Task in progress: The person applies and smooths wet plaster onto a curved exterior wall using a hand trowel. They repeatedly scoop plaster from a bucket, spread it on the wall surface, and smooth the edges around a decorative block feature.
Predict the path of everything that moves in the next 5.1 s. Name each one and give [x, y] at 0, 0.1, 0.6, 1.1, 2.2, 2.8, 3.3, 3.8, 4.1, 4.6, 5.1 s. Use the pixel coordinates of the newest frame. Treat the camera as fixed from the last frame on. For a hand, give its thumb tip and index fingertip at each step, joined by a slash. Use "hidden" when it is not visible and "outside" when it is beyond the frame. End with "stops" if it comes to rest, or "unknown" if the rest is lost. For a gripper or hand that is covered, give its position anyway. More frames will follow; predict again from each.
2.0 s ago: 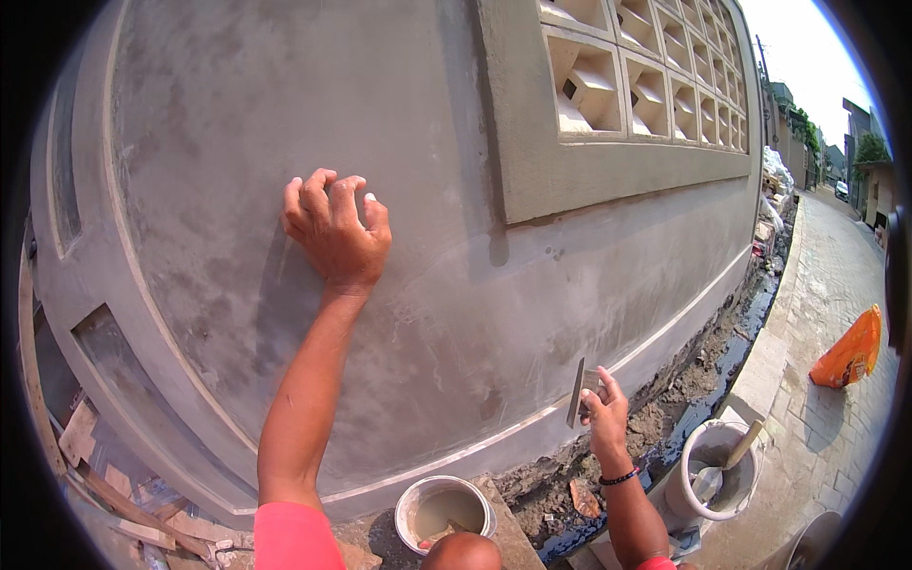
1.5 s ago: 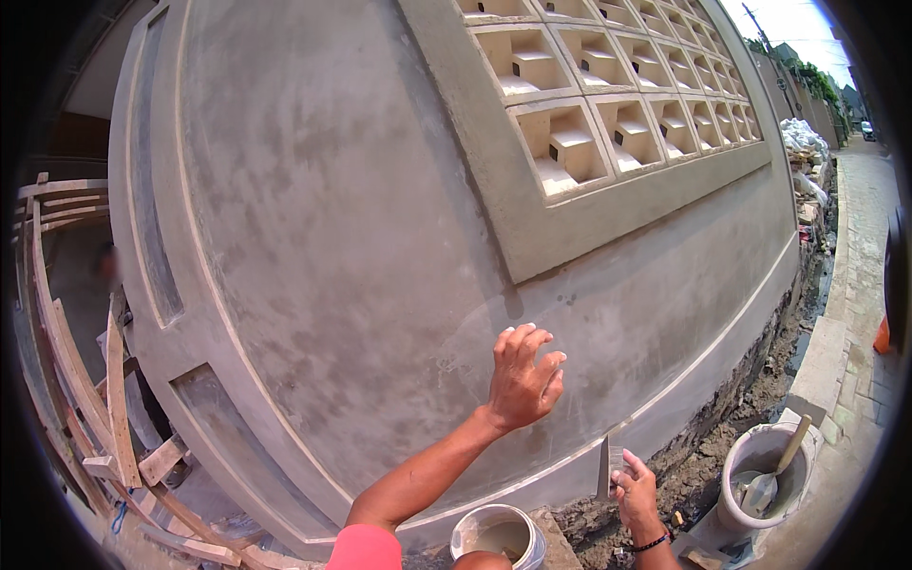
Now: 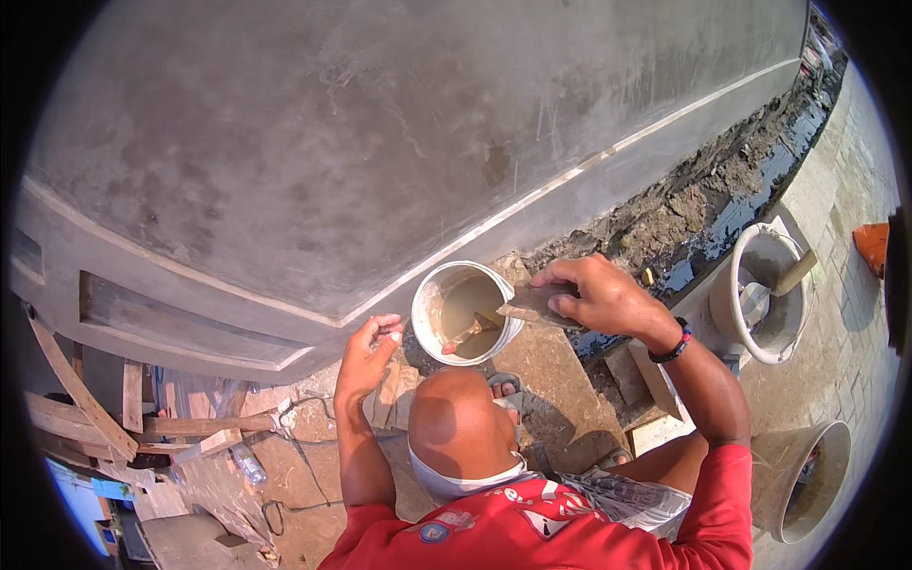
small rectangular plastering trowel: [542, 305] [459, 314] [495, 276] [537, 230] hidden hidden hidden outside outside outside outside
left hand: [397, 335]/[397, 319] [407, 342]/[406, 328] [420, 330]/[418, 316] [468, 267]/[477, 248] unknown
right hand: [561, 303]/[545, 284] [482, 309]/[470, 299] [473, 305]/[474, 301] [548, 225]/[530, 213] [583, 339]/[573, 332] [586, 343]/[575, 333] [584, 342]/[573, 332] [585, 343]/[575, 336] [580, 346]/[571, 339] [584, 344]/[575, 336] [585, 343]/[578, 335]

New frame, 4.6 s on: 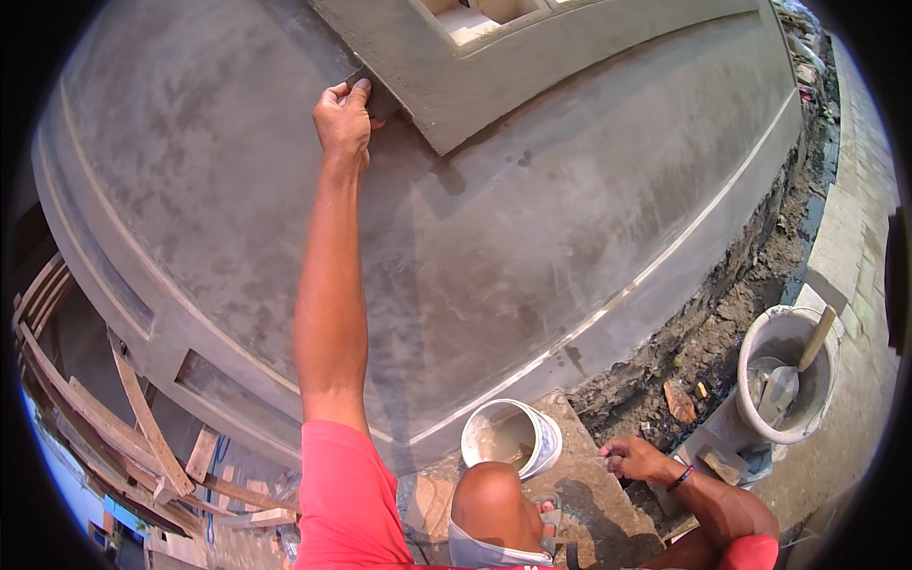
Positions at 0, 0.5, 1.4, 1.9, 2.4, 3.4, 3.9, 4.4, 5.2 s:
small rectangular plastering trowel: [378, 94] [379, 130] [311, 75] [306, 14] [423, 141] [488, 159] [501, 72] [491, 64] [396, 84]
left hand: [368, 78]/[358, 84] [365, 117]/[360, 118] [302, 63]/[299, 63] outside [404, 129]/[397, 115] [444, 273]/[447, 250] [443, 334]/[444, 307] [532, 409]/[545, 385] [548, 420]/[563, 402]
right hand: [607, 464]/[601, 459] [607, 463]/[604, 457] [607, 457]/[603, 453] [608, 460]/[606, 455] [615, 462]/[612, 455] [484, 164]/[496, 118] [501, 76]/[496, 36] [496, 65]/[485, 27] [385, 75]/[364, 81]

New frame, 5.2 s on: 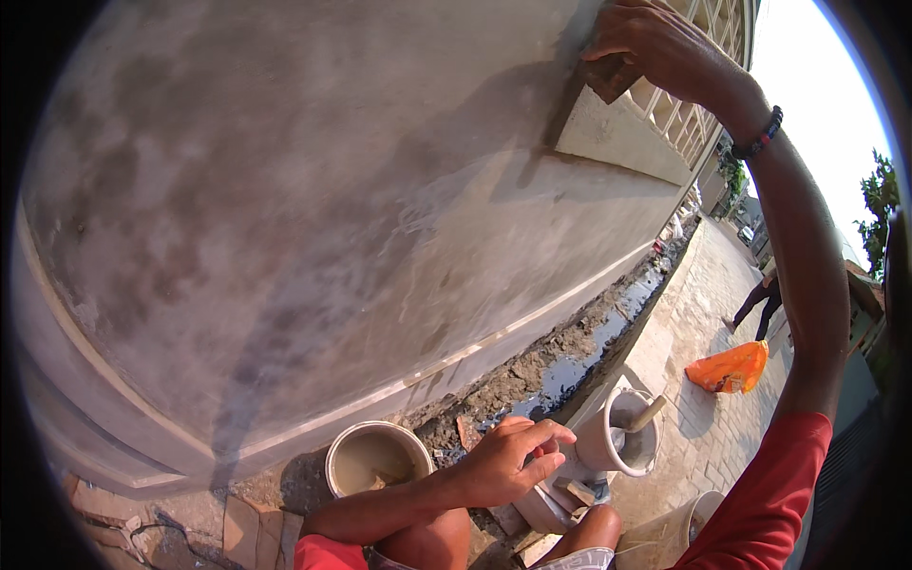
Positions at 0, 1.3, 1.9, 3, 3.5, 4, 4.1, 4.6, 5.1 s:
small rectangular plastering trowel: [608, 71] [598, 97] [640, 138] [592, 68] [640, 39] [656, 39] [654, 34] [608, 50] [629, 106]
left hand: [560, 459]/[568, 442] [560, 471]/[569, 453] [552, 476]/[561, 457] [549, 465]/[555, 448] [551, 465]/[558, 447] [548, 465]/[554, 446] [544, 464]/[550, 444] [555, 475]/[563, 456] [558, 479]/[566, 461]
right hand: [611, 55]/[587, 29] [611, 108]/[636, 79] [623, 138]/[644, 117] [612, 71]/[634, 36] [643, 43]/[661, 13] [655, 32]/[667, 19] [648, 35]/[670, 19] [633, 56]/[655, 27] [627, 115]/[660, 95]

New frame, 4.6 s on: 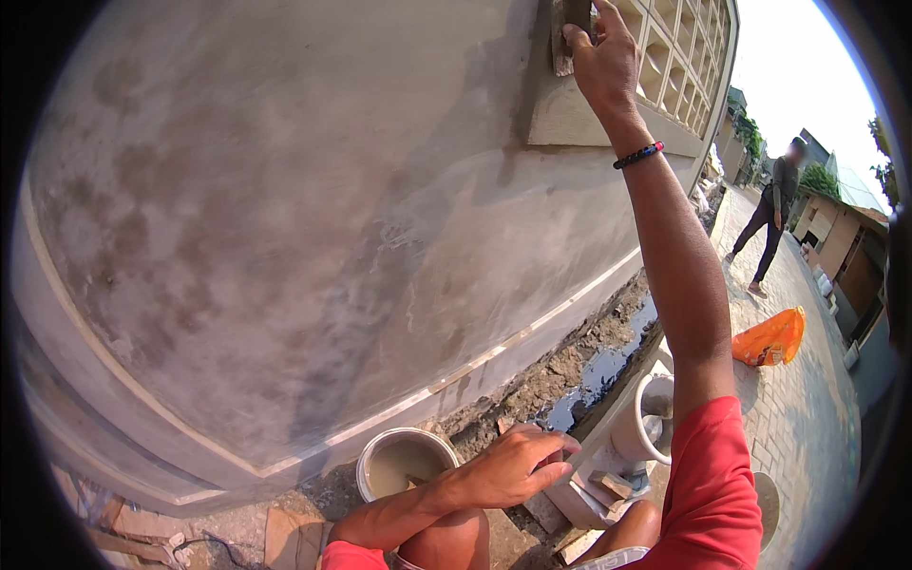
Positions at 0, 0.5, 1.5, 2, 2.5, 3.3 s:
small rectangular plastering trowel: [571, 31] [608, 83] [570, 65] [529, 102] [530, 107] [585, 217]
left hand: [574, 470]/[583, 451] [577, 475]/[586, 455] [572, 482]/[580, 463] [543, 487]/[551, 466] [524, 561]/[523, 549] [533, 557]/[540, 535]
right hand: [597, 32]/outside [608, 93]/[636, 65] [582, 81]/[606, 43] [556, 123]/[577, 81] [558, 130]/[578, 93] [594, 226]/[601, 200]

